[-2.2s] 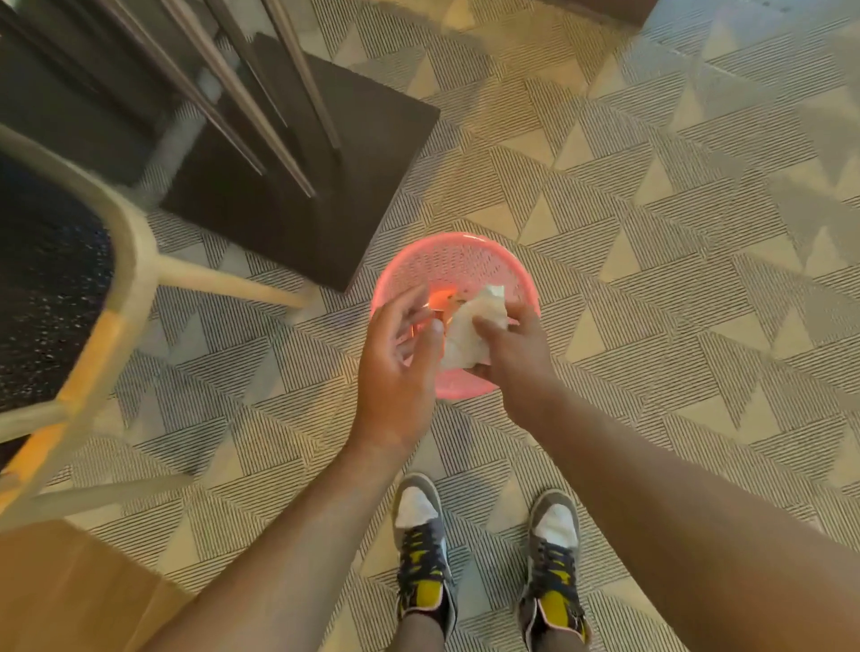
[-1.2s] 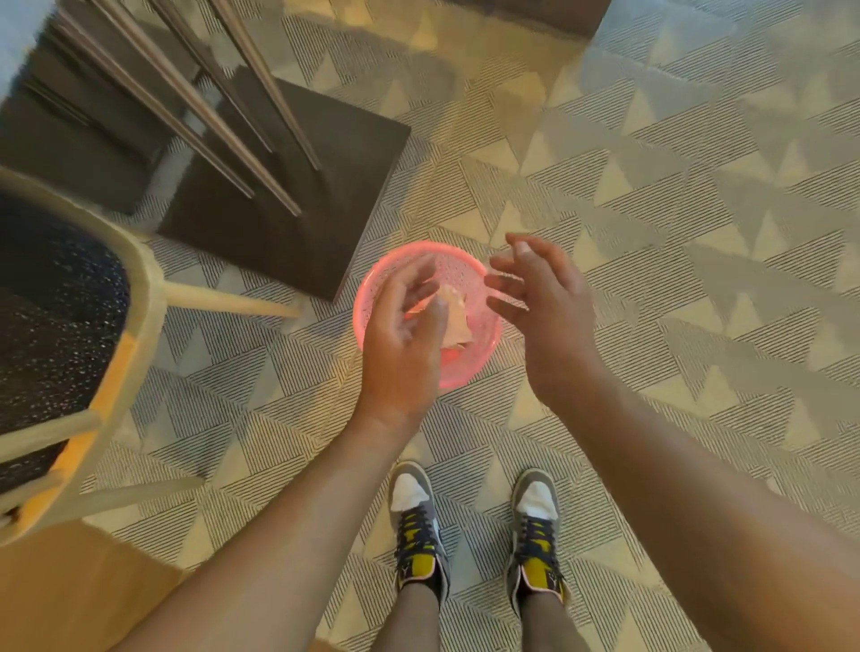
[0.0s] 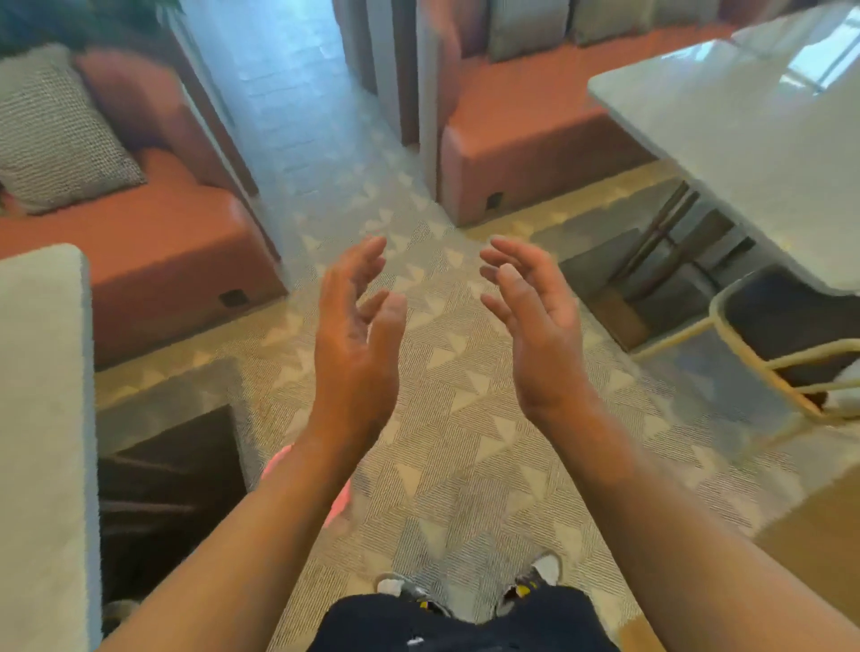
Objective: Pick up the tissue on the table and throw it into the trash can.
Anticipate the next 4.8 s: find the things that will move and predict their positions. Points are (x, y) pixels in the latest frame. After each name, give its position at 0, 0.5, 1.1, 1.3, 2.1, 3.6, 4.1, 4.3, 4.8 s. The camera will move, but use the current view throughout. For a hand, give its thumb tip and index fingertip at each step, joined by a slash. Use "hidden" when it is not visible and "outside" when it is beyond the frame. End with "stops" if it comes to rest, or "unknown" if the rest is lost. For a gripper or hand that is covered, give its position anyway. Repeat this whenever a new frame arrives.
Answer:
left hand: (394, 292)/(387, 238) outside outside outside outside outside outside outside outside
right hand: (505, 266)/(492, 238) outside outside outside outside outside outside outside outside

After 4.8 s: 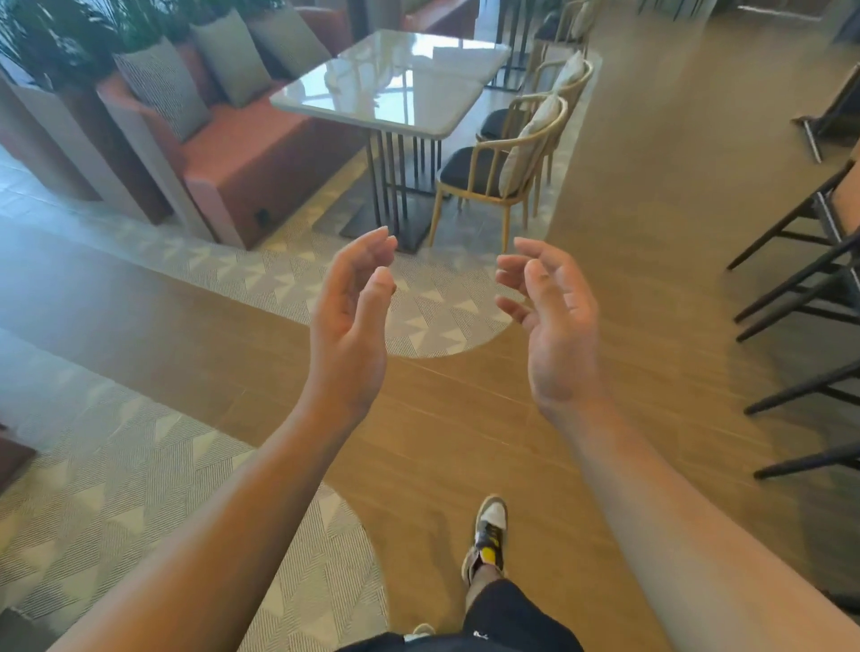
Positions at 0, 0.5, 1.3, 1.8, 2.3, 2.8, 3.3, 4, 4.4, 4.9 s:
small crumpled white tissue: hidden (333, 85) (333, 85) (333, 85) (333, 85) (333, 85) (333, 85) (322, 91) (267, 27) outside
left hand: (381, 268)/(387, 234) (423, 67)/(418, 56) (339, 3)/outside outside outside outside outside (271, 16)/(271, 14) outside outside
right hand: (533, 260)/(513, 244) (505, 65)/(491, 66) outside outside outside outside (312, 49)/(318, 45) (323, 84)/(323, 86) (257, 18)/(264, 22) outside

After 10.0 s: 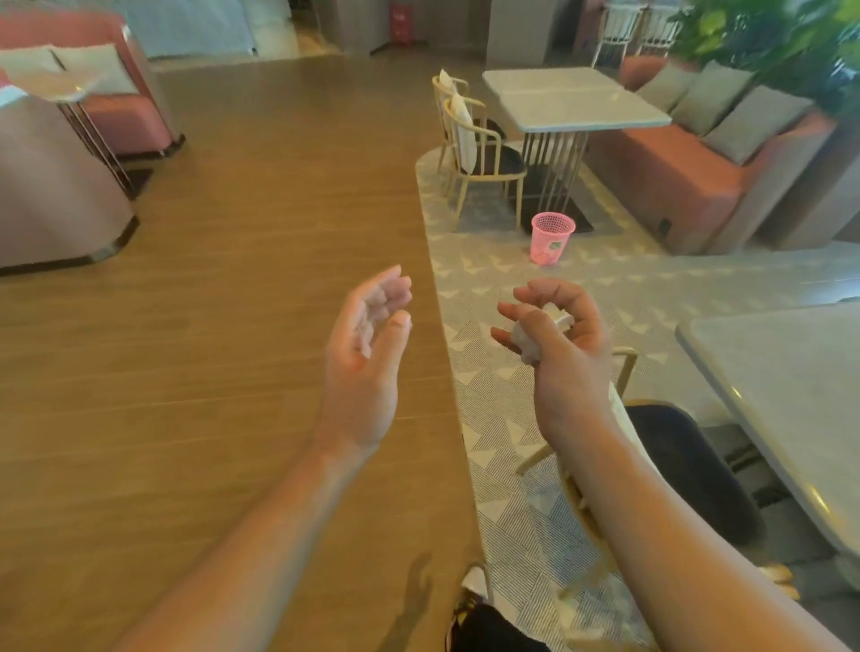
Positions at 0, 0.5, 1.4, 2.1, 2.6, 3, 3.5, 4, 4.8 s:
small crumpled white tissue: (537, 335) (542, 147) (553, 58) (586, 41) (588, 51) (585, 81) (576, 141) (560, 198) (554, 195)
left hand: (400, 309)/(399, 269) (477, 137)/(475, 124) (519, 56)/(521, 50) (560, 50)/(562, 42) (568, 67)/(571, 60) (572, 89)/(576, 83) (569, 140)/(571, 137) (556, 190)/(559, 187) (552, 192)/(554, 190)
right hand: (516, 307)/(526, 294) (528, 155)/(530, 153) (549, 76)/(552, 72) (582, 60)/(586, 55) (587, 73)/(590, 71) (586, 107)/(588, 105) (574, 163)/(577, 164) (557, 215)/(559, 216) (562, 213)/(562, 213)

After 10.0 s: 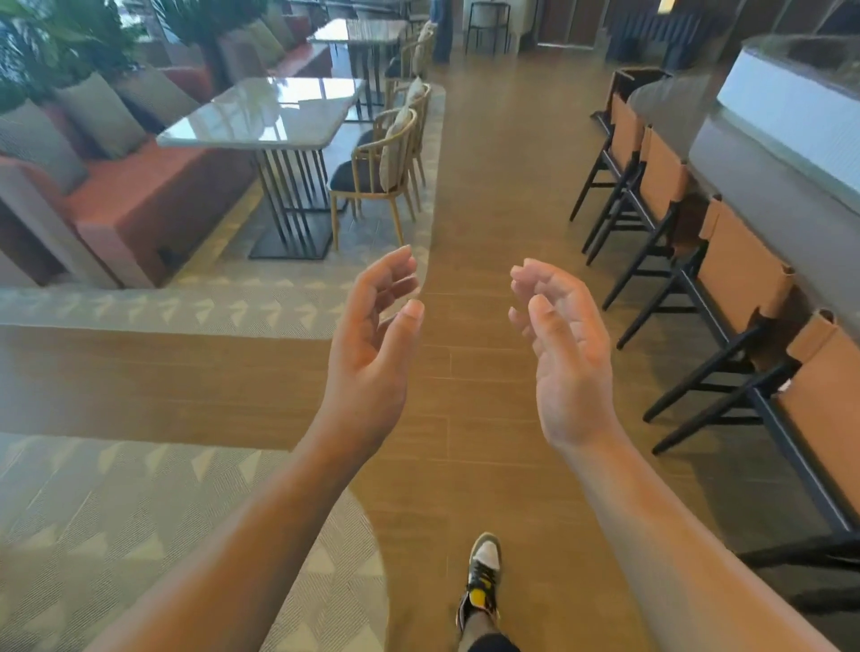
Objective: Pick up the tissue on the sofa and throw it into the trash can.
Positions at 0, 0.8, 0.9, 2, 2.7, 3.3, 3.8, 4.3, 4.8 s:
left hand: (414, 299)/(413, 251) (437, 81)/(432, 68) (427, 65)/(424, 52) (436, 6)/(434, 0) outside outside outside outside outside
right hand: (536, 298)/(521, 268) (483, 75)/(478, 71) (471, 60)/(467, 57) outside outside outside outside outside outside

